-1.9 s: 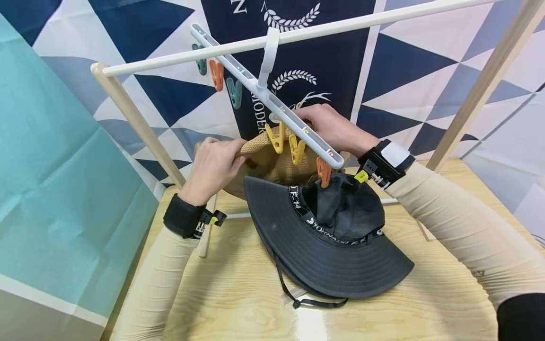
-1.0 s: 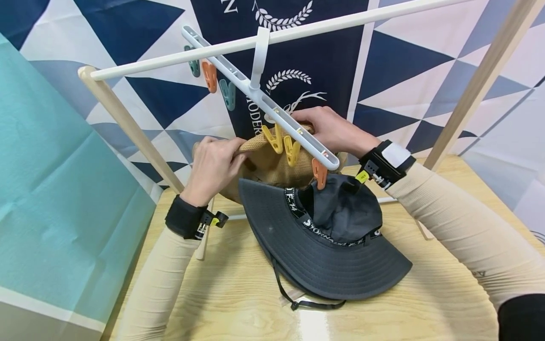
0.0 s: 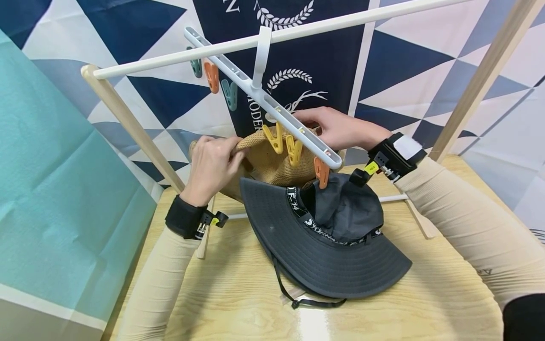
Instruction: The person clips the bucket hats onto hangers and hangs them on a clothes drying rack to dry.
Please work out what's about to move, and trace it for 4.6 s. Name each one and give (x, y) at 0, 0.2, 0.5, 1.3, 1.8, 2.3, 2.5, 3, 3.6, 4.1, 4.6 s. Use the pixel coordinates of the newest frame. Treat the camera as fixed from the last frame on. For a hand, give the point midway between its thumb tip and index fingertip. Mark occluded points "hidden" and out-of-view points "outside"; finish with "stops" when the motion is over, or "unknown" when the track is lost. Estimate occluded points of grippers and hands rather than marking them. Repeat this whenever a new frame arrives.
left hand: (252, 146) (252, 146) (250, 148) (253, 152) (252, 155) (256, 156) (257, 156) (257, 156) (257, 156) (257, 155) (263, 153)
right hand: (301, 135) (303, 135) (305, 129) (302, 118) (298, 114) (294, 119) (289, 125) (283, 127) (281, 128) stops

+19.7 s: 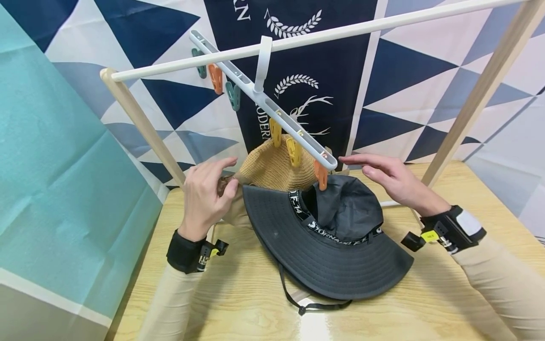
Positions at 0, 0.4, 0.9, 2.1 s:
left hand: (243, 168) (249, 166) (267, 162) (271, 169)
right hand: (361, 164) (361, 157) (354, 154) (353, 170)

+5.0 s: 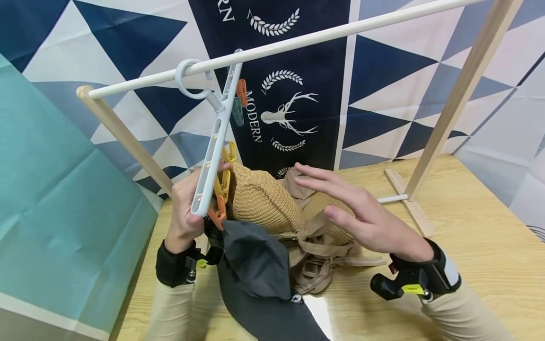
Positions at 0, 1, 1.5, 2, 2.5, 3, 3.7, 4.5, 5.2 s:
tan woven hat: (259, 197) (223, 182) (216, 163) stops
black bucket hat: (257, 279) (204, 261) (192, 237) (199, 262) stops
light blue hanger with colored clips: (222, 115) (223, 107) (226, 101) stops
tan woven hat with cloth flap: (319, 227) (319, 227) (319, 227) (319, 227) (319, 227) (319, 227) (319, 227) (308, 225) (307, 226)
left hand: (222, 185) (182, 172) (178, 163) (175, 167) (221, 195) (257, 216) (276, 221) (276, 210) (275, 210)
right hand: (317, 196) (331, 179) (325, 170) (328, 175) (341, 180) (338, 190) (354, 186) (352, 229) (348, 227)

